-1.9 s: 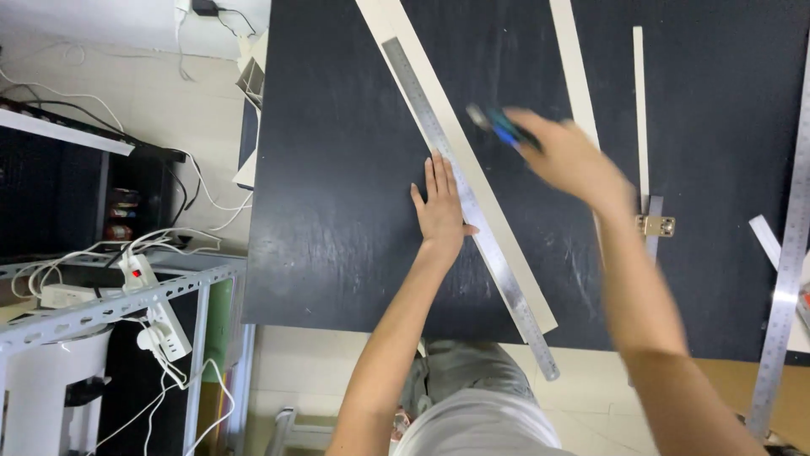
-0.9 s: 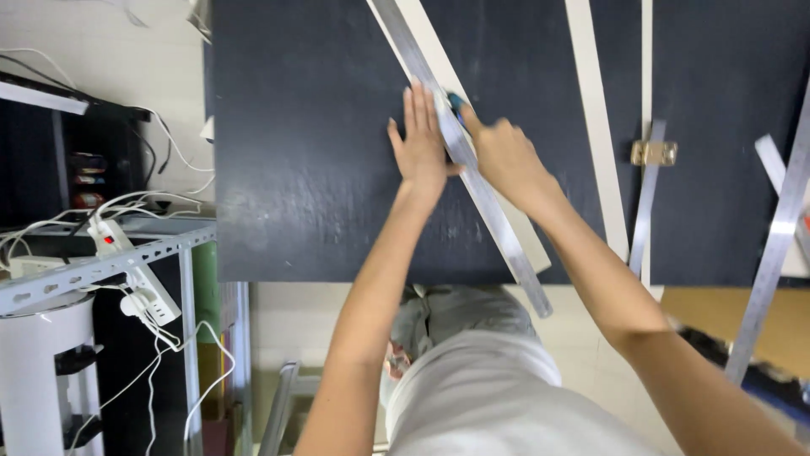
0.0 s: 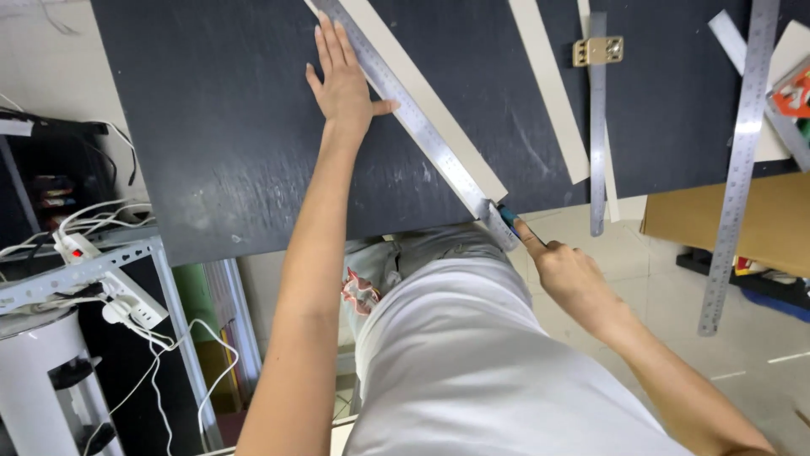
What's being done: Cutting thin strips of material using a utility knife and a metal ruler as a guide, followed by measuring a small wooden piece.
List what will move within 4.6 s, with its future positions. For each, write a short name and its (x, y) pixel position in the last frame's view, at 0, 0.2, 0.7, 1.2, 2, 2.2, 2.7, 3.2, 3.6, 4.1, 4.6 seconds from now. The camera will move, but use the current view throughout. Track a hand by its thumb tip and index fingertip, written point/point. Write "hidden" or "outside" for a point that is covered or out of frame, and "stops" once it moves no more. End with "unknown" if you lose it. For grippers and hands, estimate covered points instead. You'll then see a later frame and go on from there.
blue utility knife: (513, 223) (547, 182) (492, 178) (498, 194) (525, 230) (528, 223) (528, 218) (533, 226) (566, 260) (531, 227) (544, 238)
long cream strip: (402, 89) (399, 79) (396, 68) (408, 76) (393, 76) (410, 67) (414, 88) (429, 97) (435, 104) (428, 110) (426, 105)
long cream strip: hidden hidden hidden hidden (422, 76) (422, 76) (430, 78) (440, 89) (449, 93) stops
left hand: (395, 109)/(332, 25) (392, 111)/(333, 25) (392, 99)/(357, 15) (402, 97)/(358, 20) (402, 98)/(361, 19) (375, 96)/(414, 50) (486, 171)/(506, 141) (489, 181)/(508, 138) (503, 189)/(513, 144) (483, 187)/(502, 138) (478, 185)/(501, 135)
right hand: (565, 269)/(519, 221) (576, 217)/(559, 172) (523, 216)/(500, 176) (543, 242)/(505, 193) (549, 265)/(531, 225) (562, 262)/(534, 218) (565, 256)/(539, 213) (551, 260)/(525, 215) (587, 296)/(563, 255) (549, 256)/(524, 214) (565, 266)/(530, 223)

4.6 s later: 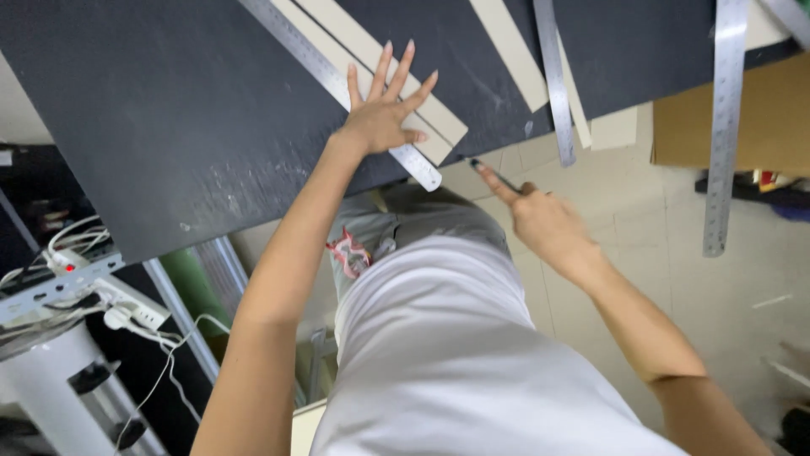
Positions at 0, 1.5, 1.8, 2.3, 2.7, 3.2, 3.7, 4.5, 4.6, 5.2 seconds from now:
blue utility knife: (497, 179) (750, 86) (541, 38) (507, 27) (377, 41) (353, 43) (577, 73) (592, 79) (606, 70) outside
long steel ruler: (329, 76) (266, 28) (265, 28) (213, 38) (185, 43) (187, 45) (181, 44) (191, 43) stops
long cream strip: (332, 51) outside outside outside outside outside (425, 43) (382, 50) (379, 49) (326, 118)
long cream strip: (354, 38) outside outside stops
shorter cream strip: (497, 20) (497, 20) (497, 20) outside outside outside outside (369, 58) (398, 56) (378, 103)
left hand: (423, 135)/(436, 73) (422, 136)/(359, 70) (415, 132)/(361, 74) (331, 109)/(279, 88) (320, 105)/(260, 96) (321, 111)/(263, 97) (276, 83)/outside (290, 43)/(284, 16) (271, 32)/(257, 21) (161, 181)/(181, 148)
right hand: (524, 206)/(480, 165) (701, 113)/(746, 100) (512, 74)/(539, 61) (481, 74)/(502, 53) (370, 89)/(387, 68) (382, 97)/(383, 69) (572, 90)/(581, 56) (583, 98)/(601, 75) (585, 95)/(605, 73) outside

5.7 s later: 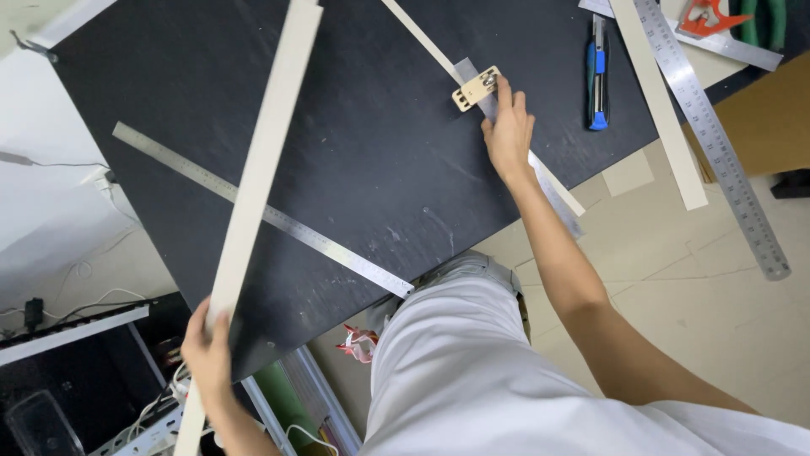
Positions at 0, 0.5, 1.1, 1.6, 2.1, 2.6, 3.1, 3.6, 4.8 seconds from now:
short steel ruler: (523, 152) (457, 230) (439, 270) (495, 329) (401, 257) (385, 242) (369, 251) (371, 243) (381, 267)
small slotted wooden ruler stop: (477, 89) (391, 227) (391, 268) (397, 276) (342, 282) (336, 273) (325, 278) (346, 240) (354, 255)
green-handled pliers: (762, 18) (762, 18) (762, 18) (762, 18) (762, 18) outside (630, 93) (375, 276) (366, 266)
shorter cream strip: (268, 165) (284, 181) stops
left hand: (221, 315)/(212, 300) (367, 221)/(378, 205) (366, 255)/(379, 241) (394, 250)/(408, 248) (318, 284)/(328, 267) (311, 286)/(320, 268) (295, 290)/(306, 269) (315, 253)/(318, 232) (324, 262)/(335, 243)
right hand: (493, 124)/(499, 77) (411, 253)/(391, 205) (371, 255)/(399, 244) (400, 273)/(416, 252) (737, 21)/(775, 9) (765, 2)/(787, 7) unknown

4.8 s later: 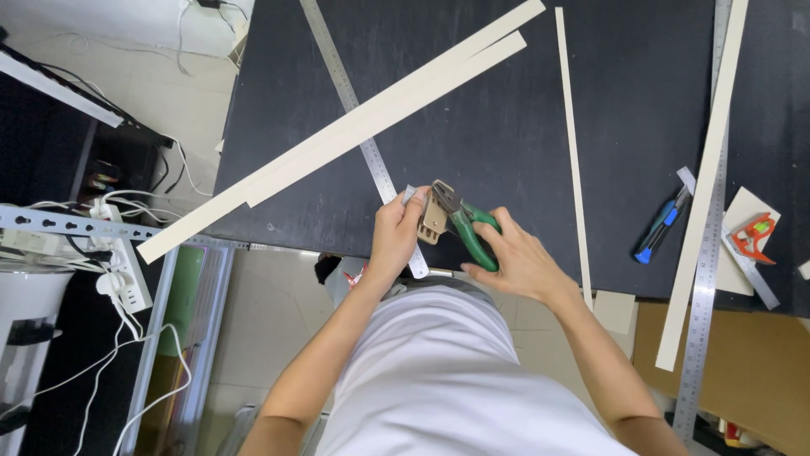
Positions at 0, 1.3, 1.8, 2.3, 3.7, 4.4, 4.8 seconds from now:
short steel ruler: (471, 233) (510, 263) (482, 216) (516, 225) (417, 207) (408, 211) (405, 217)
small slotted wooden ruler stop: (434, 213) (462, 219) (437, 203) (442, 208) (500, 220) (519, 251) (521, 259)
green-handled pliers: (466, 223) (567, 163) (601, 180) stops
left hand: (420, 197)/(434, 191) (451, 199)/(468, 197) (423, 191)/(437, 182) (419, 193)/(434, 182) (314, 177)/(327, 181) (298, 158)/(309, 162) (294, 162)/(306, 166)
right hand: (471, 273)/(475, 236) (567, 162)/(554, 130) (520, 181)/(527, 173) (449, 206)/(439, 190) (492, 248)/(503, 188) (508, 243)/(505, 208) (507, 254)/(507, 238)

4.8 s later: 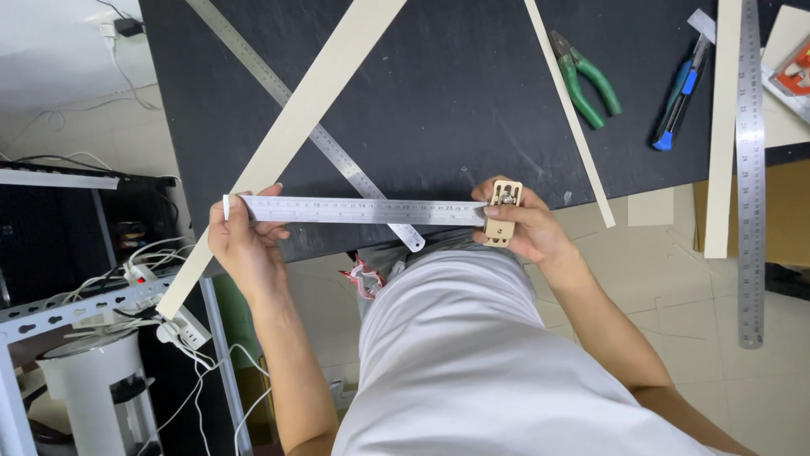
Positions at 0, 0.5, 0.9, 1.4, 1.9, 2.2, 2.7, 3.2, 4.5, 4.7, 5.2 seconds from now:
short steel ruler: (367, 210) (349, 198) (346, 209) (330, 184) (328, 196) (345, 194) (347, 172) (483, 106) (492, 137) stops
small slotted wooden ruler stop: (502, 213) (494, 202) (496, 212) (480, 197) (457, 214) (458, 192) (459, 197) (647, 169) (476, 206) (452, 212) (436, 205)
left hand: (227, 203)/(242, 202) (205, 197)/(225, 185) (214, 209)/(242, 201) (248, 192)/(259, 171) (288, 197)/(300, 186) (296, 201)/(308, 190) (320, 176)/(330, 163) (492, 110)/(494, 100) (427, 241)/(443, 195) (423, 244)/(433, 199) (426, 243)/(433, 202)
right hand: (486, 213)/(482, 194) (480, 198)/(472, 178) (478, 207)/(473, 187) (510, 170)/(450, 159) (453, 217)/(454, 240) (462, 206)/(451, 212) (463, 208)/(463, 192) (637, 174)/(643, 154) (462, 212)/(458, 209) (432, 220)/(431, 212) (422, 214)/(423, 208)

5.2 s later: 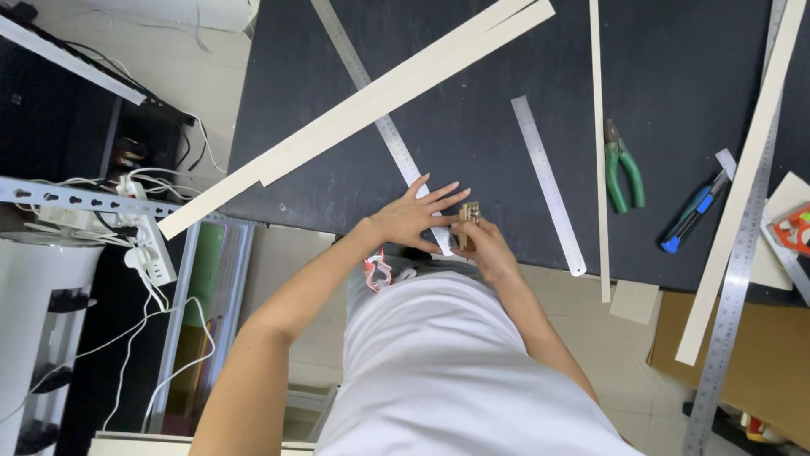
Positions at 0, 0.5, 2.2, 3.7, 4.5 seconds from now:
long steel ruler: (378, 111) (386, 96) (503, 56) (424, 160) (420, 176)
small slotted wooden ruler stop: (467, 223) (528, 246) (591, 207) (579, 233) (588, 236)
left hand: (442, 255)/(461, 221) (483, 255)/(497, 237) (755, 132)/outside (536, 210)/(562, 191) (503, 207)/(513, 202)
right hand: (453, 225)/(452, 222) (523, 240)/(521, 240) (554, 225)/(614, 181) (541, 255)/(602, 208) (557, 263)/(614, 210)

